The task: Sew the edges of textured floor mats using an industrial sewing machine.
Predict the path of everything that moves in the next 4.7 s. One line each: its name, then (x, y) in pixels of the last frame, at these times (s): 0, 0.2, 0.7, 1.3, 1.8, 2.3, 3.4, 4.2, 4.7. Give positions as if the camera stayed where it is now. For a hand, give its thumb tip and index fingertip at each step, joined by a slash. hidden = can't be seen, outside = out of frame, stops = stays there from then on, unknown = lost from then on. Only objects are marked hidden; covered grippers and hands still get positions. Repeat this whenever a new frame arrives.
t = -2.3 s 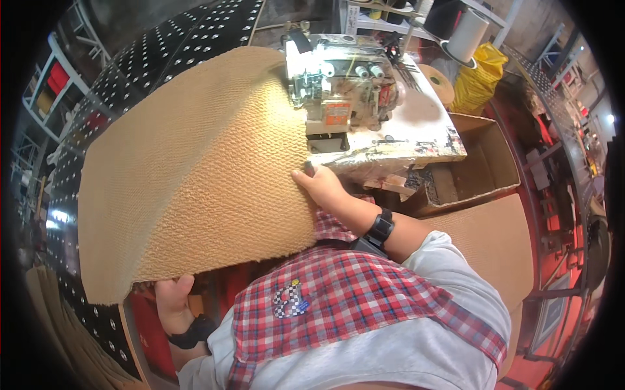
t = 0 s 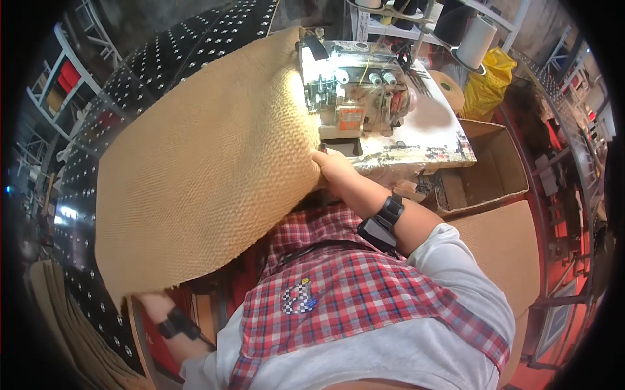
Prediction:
tan woven floor mat: (205, 166) (210, 142) (215, 149) (219, 145) (213, 154) (221, 151) (222, 141) (223, 97) (217, 87)
small dark thread snips: (323, 149) hidden hidden hidden (322, 161) hidden (320, 172) (328, 163) (319, 158)
left hand: (119, 257)/(123, 240) (117, 201)/(105, 199) (123, 264)/(127, 250) (158, 286)/(158, 268) (184, 278)/(180, 256) (160, 262)/(165, 236) (216, 219)/(206, 199) (212, 141)/(201, 127) (221, 120)/(207, 105)
right hand: (309, 151)/(303, 156) (302, 147)/(295, 155) (308, 138)/(303, 145) (308, 149)/(304, 154) (306, 170)/(311, 167) (309, 199)/(312, 188) (309, 177)/(308, 178) (317, 164)/(319, 175) (309, 159)/(311, 170)

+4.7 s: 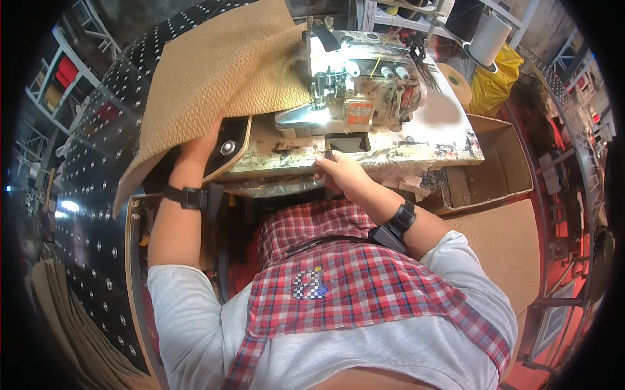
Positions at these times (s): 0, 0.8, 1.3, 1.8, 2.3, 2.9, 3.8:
tan woven floor mat: (220, 76) (231, 122) (217, 132) (205, 177) (206, 164) (205, 125) (190, 113)
small dark thread snips: (329, 155) (338, 146) (332, 148) (331, 165) (329, 171) (335, 163) (327, 155)
left hand: (224, 112)/(209, 96) (125, 177)/(143, 171) (140, 202)/(147, 192) (179, 273)/(186, 250) (203, 240)/(196, 217) (207, 166)/(192, 149) (233, 134)/(216, 117)
right hand: (318, 156)/(320, 167) (322, 145)/(315, 148) (318, 146)/(311, 149) (316, 166)/(314, 165) (316, 173)/(316, 171) (322, 163)/(322, 173) (315, 155)/(311, 164)

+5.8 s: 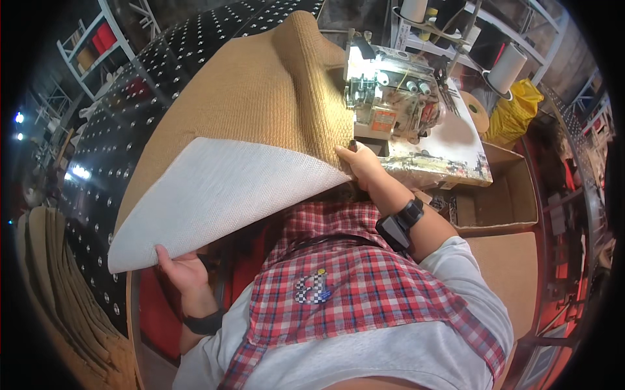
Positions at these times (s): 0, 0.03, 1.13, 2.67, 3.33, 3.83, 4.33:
tan woven floor mat: (239, 132) (239, 131) (255, 129) (274, 73) (266, 59) stops
small dark thread snips: (353, 146) (353, 147) (349, 178) (379, 159) (384, 162) (357, 131) (333, 99)
left hand: (155, 247)/(158, 228) (157, 246)/(159, 228) (156, 207)/(172, 191) (206, 104)/(209, 101) (206, 94)/(207, 88) (313, 107)/(329, 96) (322, 87)/(326, 79)
right hand: (338, 146)/(336, 146) (337, 147)/(336, 146) (334, 184)/(332, 177) (367, 157)/(364, 163) (374, 159)/(372, 163) (354, 129)/(351, 133) (338, 88)/(327, 105)

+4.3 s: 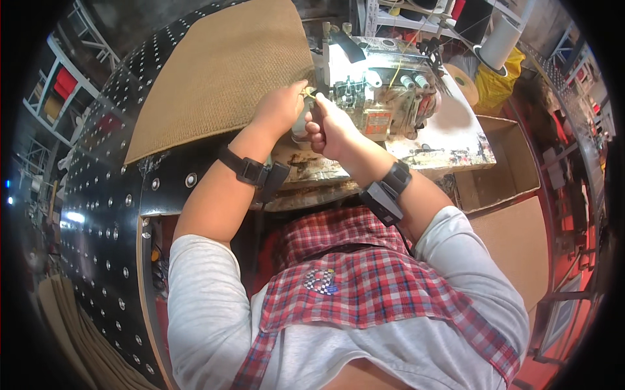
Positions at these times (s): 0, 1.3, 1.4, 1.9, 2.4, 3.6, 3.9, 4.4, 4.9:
tan woven floor mat: (232, 78) (224, 73) (219, 70) (203, 159) (209, 159) (539, 277) (534, 266) (556, 255) (520, 291)
small dark thread snips: (316, 109) (325, 121) (332, 132) (279, 68) (253, 75) (503, 303) (510, 294) (493, 275) hidden
left hand: (301, 96)/(303, 85) (283, 99)/(294, 96) (268, 91)/(277, 85) (192, 275)/(199, 239) (126, 210)/(132, 206) (448, 233)/(451, 228) (449, 232)/(452, 224) (404, 182)/(410, 168) unknown
right hand: (320, 95)/(311, 119) (316, 124)/(327, 117) (322, 136)/(334, 131) (261, 72)/(274, 79) (263, 83)/(264, 69) (505, 306)/(505, 304) (511, 297)/(512, 294) (490, 277)/(493, 276) (525, 311)/(523, 310)

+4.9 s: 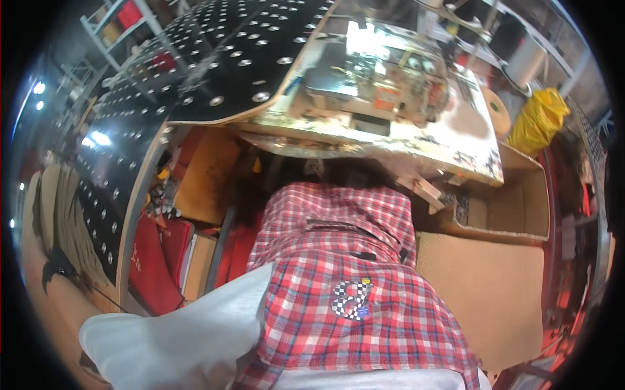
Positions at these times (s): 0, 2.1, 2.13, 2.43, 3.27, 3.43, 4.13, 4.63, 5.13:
tan woven floor mat: (35, 214) (224, 153) (225, 153) (228, 153) (234, 150) (234, 147) (245, 126) (244, 118) (250, 93)
left hand: (32, 230)/(29, 227) (119, 244)/(131, 243) (119, 245)/(131, 241) (118, 244)/(128, 237) (117, 245)/(124, 239) (124, 241)/(131, 235) (128, 203)/(139, 191) (172, 200)/(178, 175) (235, 153)/(231, 136)
right hand: (492, 361)/(491, 359) (331, 160)/(326, 163) (332, 159)/(327, 162) (334, 158)/(329, 159) (340, 155)/(333, 154) (340, 152)/(334, 153) (333, 150)/(331, 151) (335, 147)/(333, 149) (339, 142)/(335, 146)

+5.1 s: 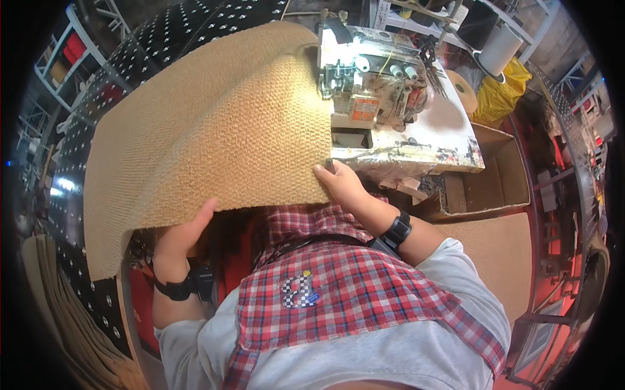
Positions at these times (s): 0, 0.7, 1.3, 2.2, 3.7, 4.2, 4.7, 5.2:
tan woven floor mat: (210, 132) (214, 90) (197, 99) (210, 134) (208, 140) (214, 135) (225, 134) (228, 117)
small dark thread snips: (330, 166) (343, 154) (332, 146) (335, 134) (324, 146) (332, 176) (329, 177) (332, 170)
left hand: (211, 206)/(200, 186) (209, 114)/(197, 100) (232, 120)/(217, 101) (113, 171)/(101, 179) (179, 256)/(169, 241) (135, 262)/(144, 234) (144, 223)/(160, 191) (205, 209)/(196, 187)
right hand: (317, 165)/(312, 169) (331, 154)/(333, 164) (319, 145)/(314, 154) (322, 133)/(317, 139) (309, 152)/(312, 155) (312, 192)/(313, 183) (312, 185)/(310, 179) (317, 172)/(315, 173)

